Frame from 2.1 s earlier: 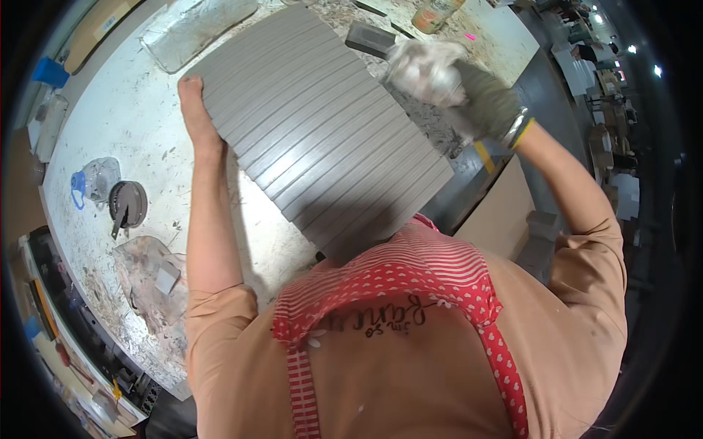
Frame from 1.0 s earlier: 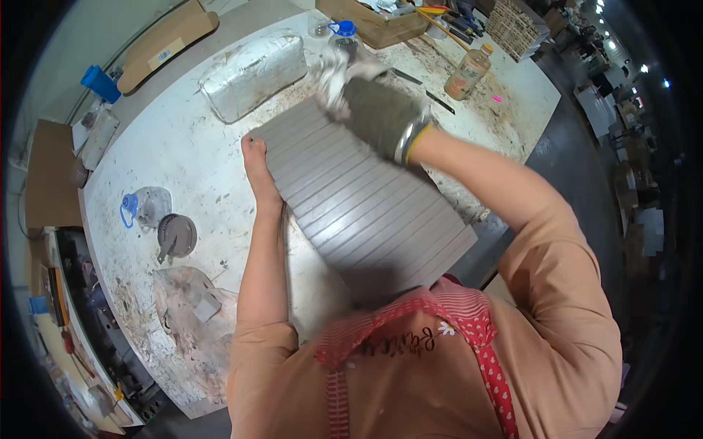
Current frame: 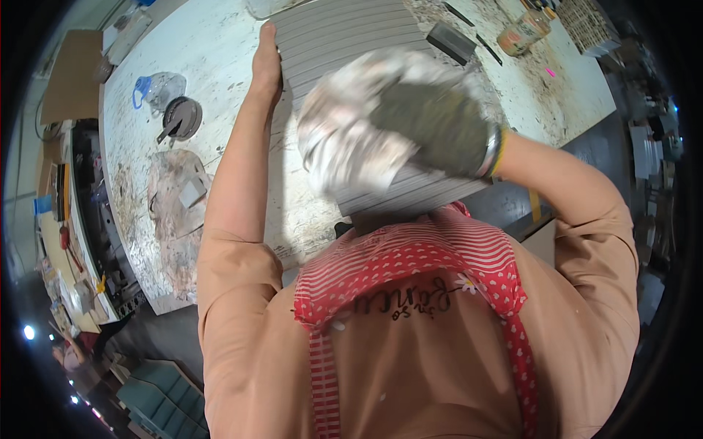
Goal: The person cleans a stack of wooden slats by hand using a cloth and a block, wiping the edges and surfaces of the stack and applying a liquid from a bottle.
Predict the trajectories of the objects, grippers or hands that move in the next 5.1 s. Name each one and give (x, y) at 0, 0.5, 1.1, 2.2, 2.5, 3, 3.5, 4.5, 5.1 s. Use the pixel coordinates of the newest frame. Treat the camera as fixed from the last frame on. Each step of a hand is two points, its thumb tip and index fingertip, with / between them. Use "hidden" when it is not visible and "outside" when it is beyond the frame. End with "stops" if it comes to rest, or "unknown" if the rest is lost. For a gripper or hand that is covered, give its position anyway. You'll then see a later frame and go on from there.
stack of grey wooden slats: (368, 71) (383, 105) (364, 84) (369, 73) (365, 66) (370, 77) (376, 98) (369, 104) (361, 107)
crumpled stained white cloth: (357, 123) (361, 76) (380, 153) (309, 200) (353, 150) (350, 173) (410, 68) (472, 59) (474, 65)
left hand: (267, 21)/(293, 26) (276, 15)/(289, 15) (396, 216)/(334, 170) (389, 207)/(363, 181) (389, 204)/(353, 175) (385, 207)/(359, 173) (403, 213)/(307, 157) (233, 135)/(219, 112) (251, 37)/(287, 29)
right hand: (388, 135)/(350, 103) (394, 97)/(380, 61) (426, 186)/(397, 162) (317, 225)/(287, 203) (386, 208)/(351, 190) (382, 221)/(360, 213) (431, 104)/(405, 85) (506, 77)/(507, 55) (470, 114)/(441, 105)

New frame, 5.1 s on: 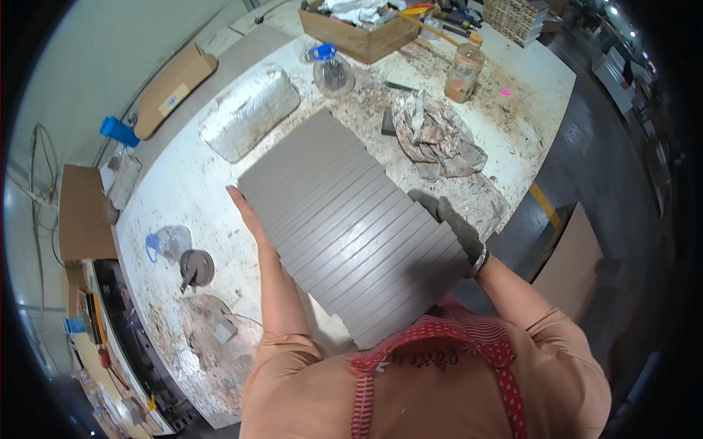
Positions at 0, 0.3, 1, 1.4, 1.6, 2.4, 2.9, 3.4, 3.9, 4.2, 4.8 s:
stack of grey wooden slats: (346, 225) (331, 249) (314, 278) (331, 249) (335, 244) (341, 234) (322, 216) (302, 186) (298, 189) (298, 190) (310, 188)
left hand: (230, 190)/(258, 170) (212, 215)/(238, 194) (173, 214)/(189, 218) (274, 126)/(254, 152) (274, 126)/(253, 147) (206, 206)/(237, 184) (204, 168)/(229, 147) (198, 151)/(216, 135) (279, 264)/(288, 243) (293, 262)/(291, 242) (215, 158)/(235, 144)
right hand: (440, 197)/(413, 197) (412, 226)/(386, 224) (418, 268)/(391, 240) (439, 277)/(418, 231) (434, 271)/(417, 221) (438, 263)/(413, 225) (404, 284)/(385, 233) (374, 269)/(360, 205) (354, 184)/(355, 150) (349, 209)/(341, 169) (288, 77)/(279, 82)

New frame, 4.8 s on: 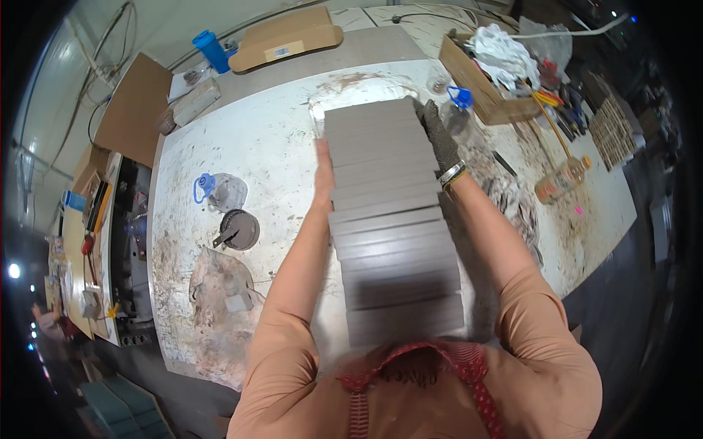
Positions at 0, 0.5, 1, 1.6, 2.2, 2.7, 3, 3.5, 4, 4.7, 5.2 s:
stack of grey wooden slats: (390, 214) (388, 202) (389, 201) (397, 203) (398, 199) (389, 201) (393, 203) (393, 210) (402, 213) (409, 231) (410, 232)
left hand: (319, 140)/(340, 133) (325, 133)/(344, 131) (318, 180)/(315, 168) (374, 247)/(372, 229) (346, 226)/(336, 210) (326, 130)/(353, 141) (319, 119)/(343, 126) (334, 264)/(344, 241) (411, 331)/(376, 274) (417, 317)/(376, 273) (400, 335)/(364, 292)
right hand: (427, 106)/(411, 100) (408, 112)/(409, 92) (445, 134)/(432, 134) (440, 191)/(423, 185) (449, 170)/(436, 156) (416, 110)/(395, 119) (408, 96)/(408, 97) (475, 232)/(458, 215) (463, 294)/(462, 273) (459, 293)/(454, 274) (456, 281)/(454, 259)

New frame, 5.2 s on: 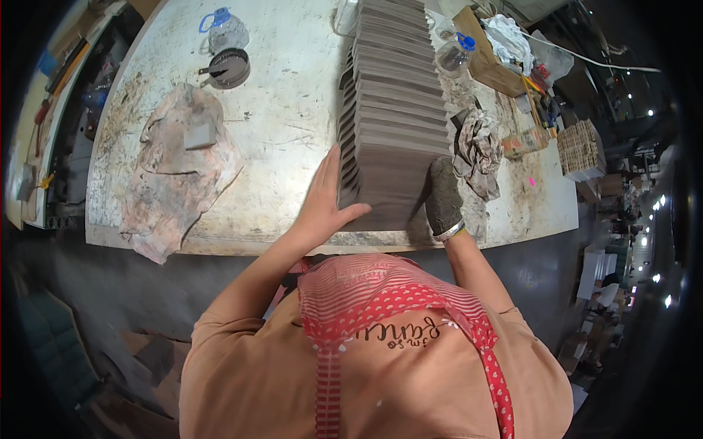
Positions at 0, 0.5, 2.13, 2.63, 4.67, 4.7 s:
stack of grey wooden slats: (400, 108) (383, 101) (350, 101) (346, 105) (388, 107) (394, 94)
left hand: (367, 206)/(341, 151) (370, 182)/(361, 160) (350, 3)/(361, 27) (340, 28)/(348, 46) (362, 172)/(348, 134) (346, 163)/(334, 129)
right hand: (426, 173)/(426, 155) (413, 170)/(421, 154) (417, 24)/(396, 28) (416, 35)/(394, 37) (437, 161)/(465, 131) (428, 158)/(451, 127)

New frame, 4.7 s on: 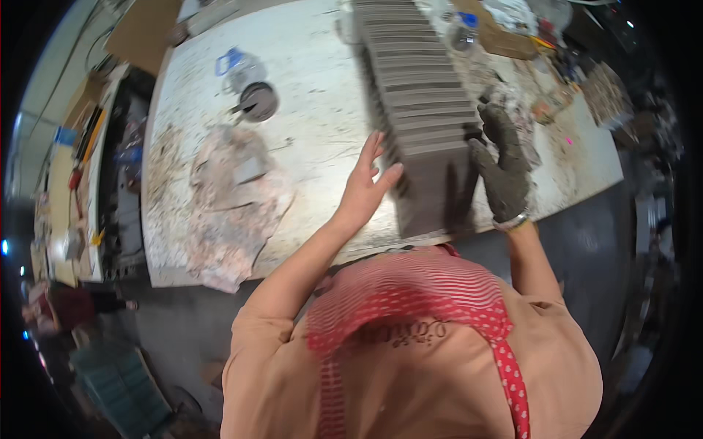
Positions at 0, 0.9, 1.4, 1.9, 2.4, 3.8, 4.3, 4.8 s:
small grey sponge block: (249, 170) (250, 125) (288, 68) (270, 74) (261, 87) (267, 83) (264, 84) (271, 80)
flat grey spatula stick: (244, 106) (244, 106) (250, 102) (245, 103) (238, 101) hidden (237, 106) (234, 90)
left hand: (394, 164)/(376, 134) (227, 110)/(223, 115) (246, 105)/(244, 108) (240, 112)/(242, 120) (231, 113)/(234, 119) (255, 105)/(254, 107) (229, 114)/(233, 120) (231, 111)/(238, 112)
right hand: (467, 143)/(481, 109) (260, 136)/(265, 115) (298, 78)/(301, 61) (276, 79)/(279, 64) (268, 92)/(266, 82) (271, 75)/(276, 84) (279, 97)/(267, 79) (279, 68)/(274, 78)

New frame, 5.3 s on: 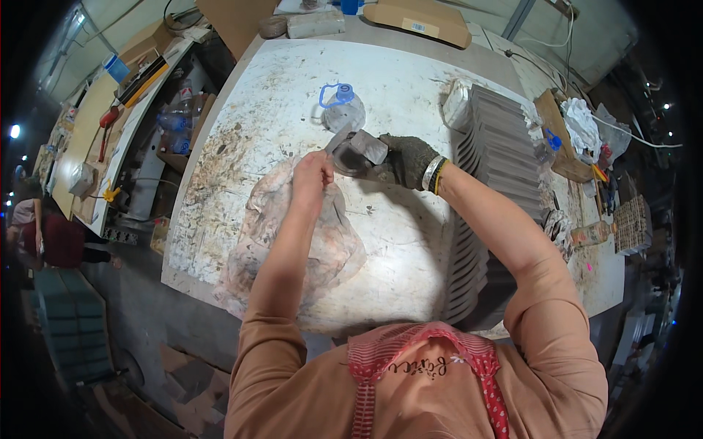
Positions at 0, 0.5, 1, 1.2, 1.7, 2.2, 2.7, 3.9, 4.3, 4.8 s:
small grey sponge block: (368, 147) (368, 143) (356, 124) (345, 145) (371, 144) (365, 146) (351, 138) (416, 135) (592, 216) (521, 270)
flat grey spatula stick: (338, 139) (350, 144) (339, 153) (332, 154) (338, 145) (342, 147) (336, 151) (341, 158) (356, 169) (356, 169)
left hand: (324, 150)/(330, 154) (337, 155)/(344, 160) (329, 155)/(333, 162) (326, 154)/(329, 161) (326, 157)/(332, 160) (336, 158)/(341, 161) (333, 153)/(337, 161) (332, 152)/(326, 156) (419, 232)/(409, 187) (485, 289)/(470, 236)
right hand: (382, 132)/(371, 143) (378, 132)/(368, 140) (362, 131)/(363, 117) (358, 156)/(355, 137) (380, 130)/(370, 140) (376, 133)/(365, 145) (360, 137)/(360, 126) (440, 122)/(420, 138) (604, 229)/(590, 211) (522, 288)/(533, 255)

